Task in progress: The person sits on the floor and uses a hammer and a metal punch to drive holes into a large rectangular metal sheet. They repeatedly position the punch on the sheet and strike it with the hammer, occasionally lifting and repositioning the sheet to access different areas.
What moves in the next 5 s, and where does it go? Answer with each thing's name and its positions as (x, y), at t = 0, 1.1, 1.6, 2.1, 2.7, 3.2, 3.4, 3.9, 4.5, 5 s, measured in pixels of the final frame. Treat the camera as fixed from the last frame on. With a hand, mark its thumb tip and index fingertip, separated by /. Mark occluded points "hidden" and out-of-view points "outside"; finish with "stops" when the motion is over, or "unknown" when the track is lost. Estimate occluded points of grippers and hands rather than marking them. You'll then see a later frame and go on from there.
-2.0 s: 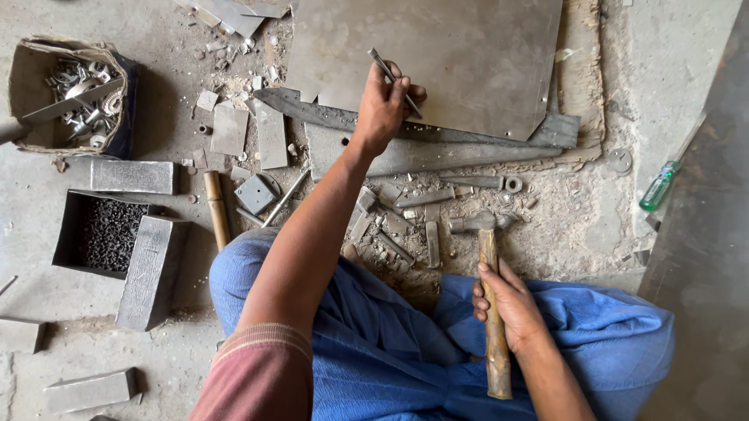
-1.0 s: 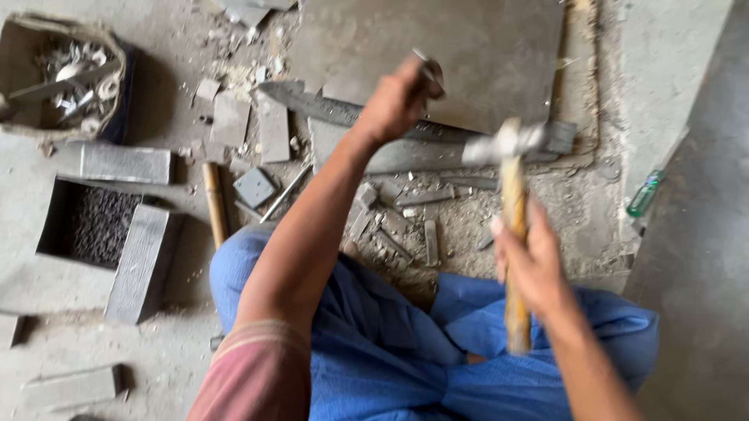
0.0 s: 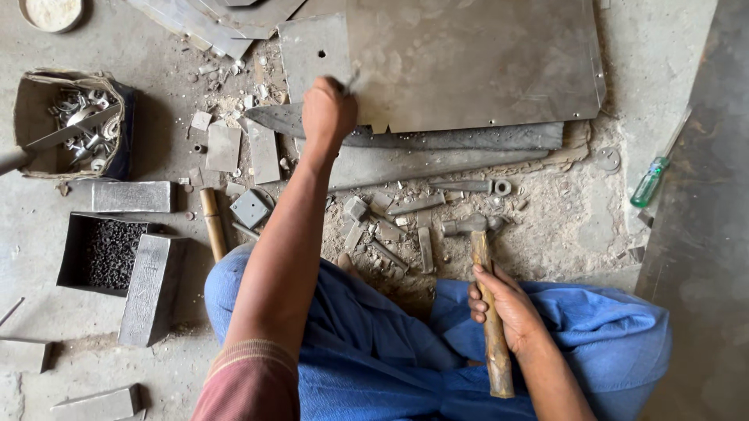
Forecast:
ball-peen hammer with wooden handle: (489, 295) (680, 287) (510, 205) (487, 253) (471, 251) (560, 249) (483, 137) (489, 290) (480, 275) (477, 263)
dark thin metal punch: (349, 87) (442, 107) (414, 90) (395, 71) (340, 91) (390, 101) (385, 99) (327, 33) (435, 120) outside
metal sheet with punched edge holes: (474, 53) (464, 57) (464, 57) (464, 57) (464, 57) (464, 57) (464, 57) (464, 57) outside outside
left hand: (355, 89)/(344, 97) (438, 111)/(435, 109) (422, 95)/(421, 91) (396, 59)/(399, 46) (346, 83)/(339, 78) (388, 106)/(387, 107) (382, 108)/(385, 104) (356, 38)/(363, 38) (445, 104)/(449, 110) outside
right hand: (476, 270)/(472, 269) (623, 249)/(640, 210) (496, 217)/(507, 180) (475, 251)/(476, 232) (465, 250)/(468, 227) (537, 186)/(551, 146) (438, 157)/(438, 126) (473, 272)/(470, 263) (454, 261)/(457, 262) (454, 246)/(454, 246)

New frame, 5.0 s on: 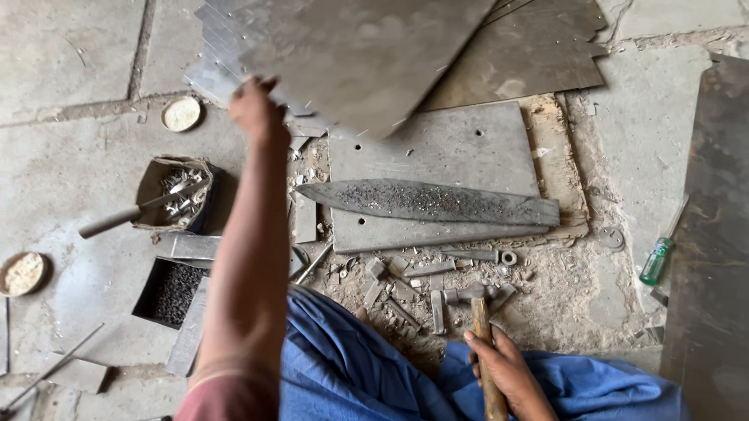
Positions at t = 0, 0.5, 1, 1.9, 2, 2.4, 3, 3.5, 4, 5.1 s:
ball-peen hammer with wooden handle: (486, 357) (476, 381) (469, 370) stops
dark thin metal punch: (263, 99) (315, 247) (298, 245) (359, 254) (374, 278) (478, 362) (494, 301) (399, 302) (292, 173) (305, 171)
metal sheet with punched edge holes: (374, 41) (300, 22) stops
metal sheet with notched corners and scribed lines: (714, 246) (714, 246) (714, 246) outside outside (734, 316) (718, 282) (530, 186) (387, 91) (399, 115)
long dark blade-shaped metal bar: (427, 201) (427, 201) (427, 201) (427, 201) (427, 201) (427, 201) (427, 201) (427, 201) (427, 201) (460, 253)
left hand: (251, 75)/(256, 77) (313, 216)/(314, 220) (302, 220)/(311, 226) (372, 231)/(374, 249) (402, 253)/(400, 278) (528, 367)/(528, 391) (539, 314)/(522, 346) (441, 288)/(434, 323) (307, 145)/(307, 161) (314, 140)/(311, 153)
right hand: (467, 337)/(470, 339) (461, 345)/(487, 322) outside outside outside (576, 416)/outside outside (565, 373)/(578, 352) (448, 262)/(461, 234) (517, 294)/(508, 249)

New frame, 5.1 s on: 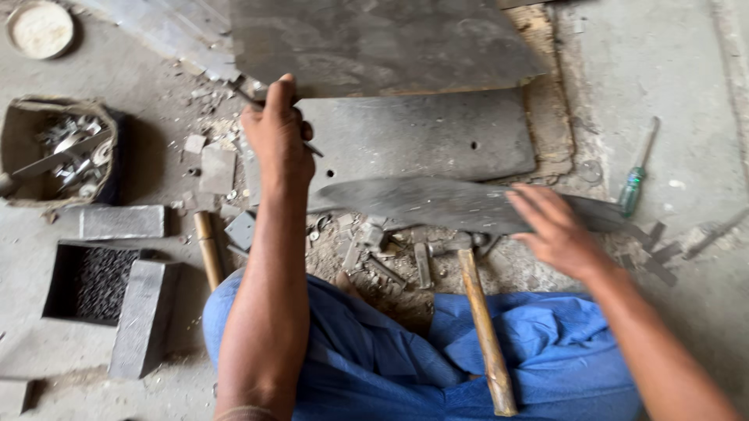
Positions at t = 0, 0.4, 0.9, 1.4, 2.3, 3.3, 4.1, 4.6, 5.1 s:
ball-peen hammer with wooden handle: (483, 318) (483, 318) (483, 318) (483, 318) (483, 318) (483, 318) (483, 318) (488, 319) (353, 240)
dark thin metal punch: (275, 118) (282, 112) (294, 138) (312, 165) (315, 186) (348, 218) stops
metal sheet with notched corners and scribed lines: (380, 35) (406, 30) (376, 45) (375, 48) (372, 60) (386, 75) (389, 80) (436, 74) (425, 76)
long dark blade-shaped metal bar: (468, 206) (658, 175) (630, 186) stops
left hand: (286, 76)/(285, 96) (292, 74)/(286, 90) (307, 107)/(308, 119) (309, 138)/(314, 140) (317, 161)/(320, 162) (310, 158)/(304, 162) (321, 162)/(323, 163) (359, 124)/(293, 95) (358, 124)/(291, 89)
right hand: (514, 236)/(510, 193) (674, 247)/(717, 215) (410, 164)/(431, 118) (370, 233)/(365, 188) (343, 226)/(356, 230) (396, 143)/(407, 114) (401, 147)/(409, 120) (476, 297)/(472, 288) (357, 251)/(354, 199)

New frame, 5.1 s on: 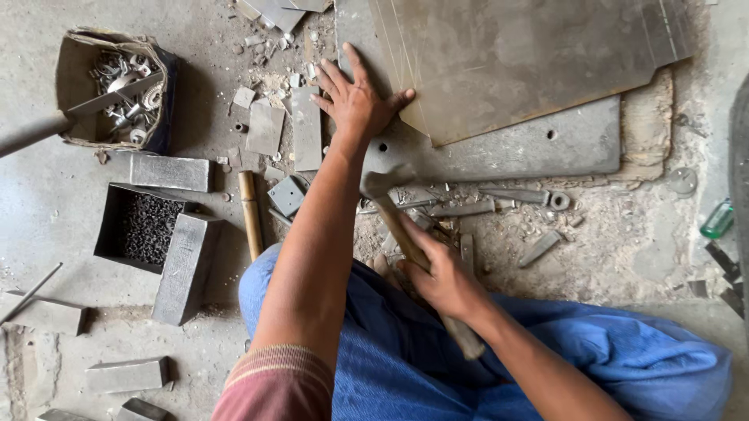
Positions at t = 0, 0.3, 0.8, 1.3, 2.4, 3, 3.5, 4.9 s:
ball-peen hammer with wooden handle: (419, 251) (419, 224) (488, 205) (490, 178) (480, 173) (472, 183) (500, 204) (517, 293)
metal sheet with notched corners and scribed lines: (527, 53) (527, 53) (527, 53) (527, 53) (527, 53) (527, 53) (527, 53) outside
left hand: (413, 93)/(339, 43) (415, 95)/(340, 43) (416, 90)/(341, 40) (417, 88)/(341, 35) (421, 82)/(345, 30) (419, 80)/(344, 29) (414, 80)/(342, 28) outside
right hand: (406, 249)/(412, 192) (406, 235)/(414, 184) (471, 206)/(482, 163) (474, 184)/(499, 133) (465, 186)/(495, 139) (459, 191)/(487, 151) (481, 209)/(504, 170) (490, 264)/(489, 258)

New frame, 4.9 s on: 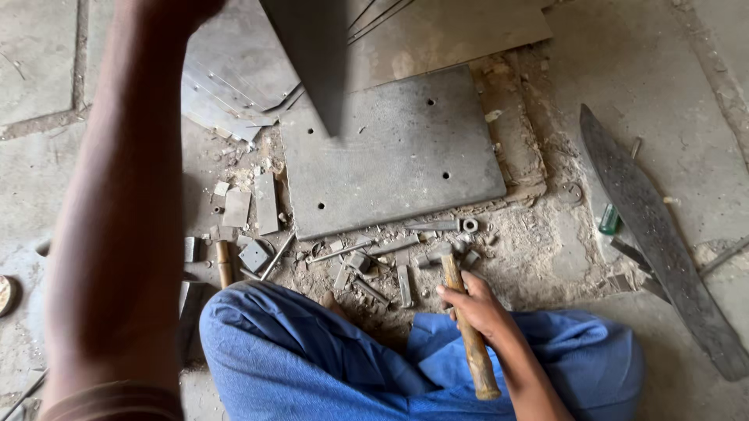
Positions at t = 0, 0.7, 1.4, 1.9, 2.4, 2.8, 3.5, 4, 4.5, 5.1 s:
ball-peen hammer with wooden handle: (463, 313) (443, 296) (367, 201) (442, 288) (424, 289) stops
shiny steel punch: (277, 256) (277, 256) (277, 256) (277, 256) (277, 256) (277, 256) (252, 253) (225, 200) (198, 148) (273, 156)
metal sheet with notched corners and scribed lines: (307, 35) (307, 130) (310, 144) (310, 144) (324, 148) (316, 140) (234, 135) (234, 135) (278, 123) (289, 129)
left hand: (282, 42)/(268, 38) (369, 222)/(363, 176) (374, 222)/(373, 160) (371, 156)/(354, 130) (345, 168)/(352, 180) (352, 150)/(352, 154) (310, 140)/(320, 134) (280, 157)/(254, 170) (220, 146)/(226, 149) (293, 165)/(284, 170)
right hand: (438, 291)/(443, 289) (432, 286)/(443, 262) (393, 216)/(397, 179) (441, 277)/(451, 245) (401, 262)/(405, 239) (362, 239)/(362, 229) (280, 236)/(277, 235) (336, 197)/(343, 194) (377, 190)/(375, 185) (380, 185)/(381, 182)

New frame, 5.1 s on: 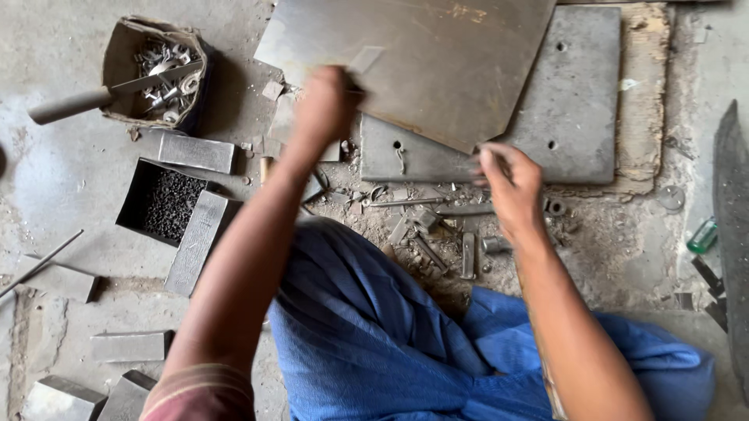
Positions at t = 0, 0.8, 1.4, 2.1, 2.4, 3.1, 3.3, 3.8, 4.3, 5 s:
ball-peen hammer with wooden handle: (529, 313) (529, 313) (529, 313) (551, 317) (550, 318) (543, 325) (546, 324) (632, 286) (694, 152) outside
shiny steel punch: (355, 76) (442, 143) (446, 140) (444, 148) (446, 148) (452, 97) (447, 98) (477, 92) (519, 119) (523, 121)
left hand: (363, 91)/(350, 93) (457, 115)/(451, 133) (468, 116)/(461, 130) (466, 124)/(462, 134) (473, 127)/(465, 138) (464, 92)/(450, 82) (458, 91)/(446, 83) (487, 99)/(486, 83) (523, 121)/(520, 123) (520, 124)/(515, 119)
right hand: (484, 154)/(479, 148) (490, 157)/(496, 148) (493, 185)/(500, 161) (532, 294)/(547, 271) (529, 295)/(542, 271) (542, 287)/(530, 270) (538, 287)/(530, 268) (615, 286)/(638, 241) (693, 196)/(722, 134) (669, 163)/(731, 98)

